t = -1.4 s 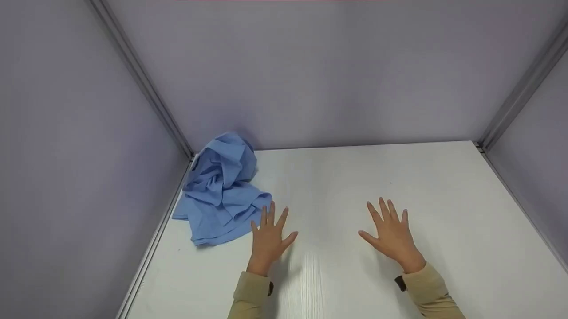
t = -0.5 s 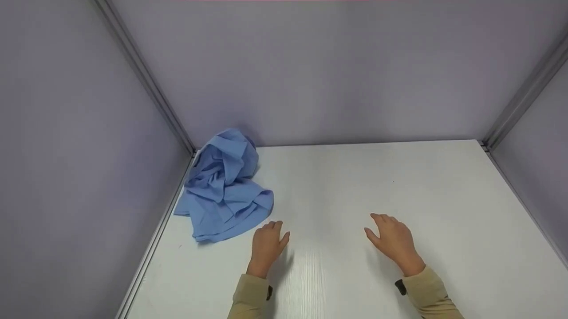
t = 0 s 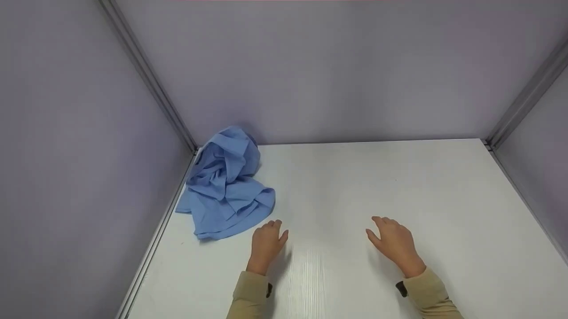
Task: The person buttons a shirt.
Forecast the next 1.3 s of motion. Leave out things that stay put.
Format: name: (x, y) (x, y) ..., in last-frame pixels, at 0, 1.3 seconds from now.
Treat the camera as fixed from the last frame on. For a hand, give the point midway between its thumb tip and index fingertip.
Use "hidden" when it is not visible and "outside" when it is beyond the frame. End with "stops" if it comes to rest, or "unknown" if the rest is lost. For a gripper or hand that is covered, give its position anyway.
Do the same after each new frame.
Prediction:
left hand: (281, 228) (218, 186)

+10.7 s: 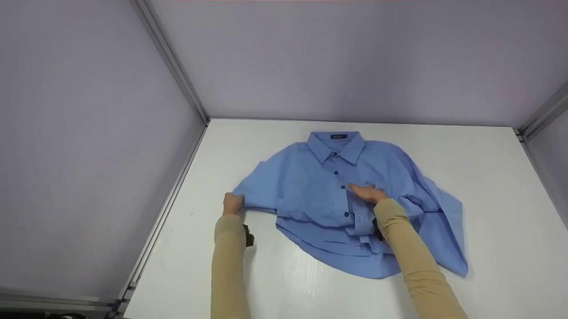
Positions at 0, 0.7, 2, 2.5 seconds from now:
left hand: (236, 196) (255, 195) (217, 206) (207, 219)
right hand: (351, 185) (347, 197) unknown

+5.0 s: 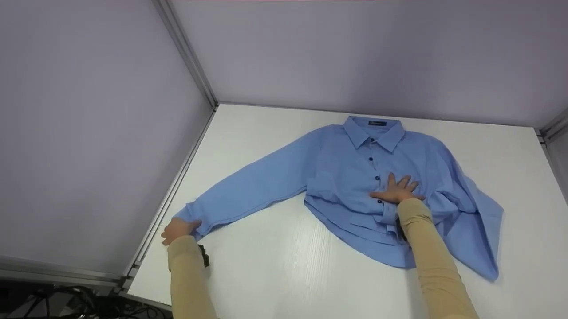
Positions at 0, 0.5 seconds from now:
left hand: (189, 224) (194, 179)

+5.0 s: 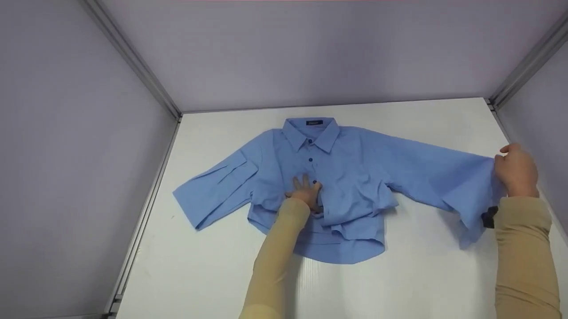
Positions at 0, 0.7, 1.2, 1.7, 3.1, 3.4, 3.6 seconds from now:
left hand: (320, 198) (321, 197) (321, 197) (320, 197) (320, 197) (308, 188) unknown

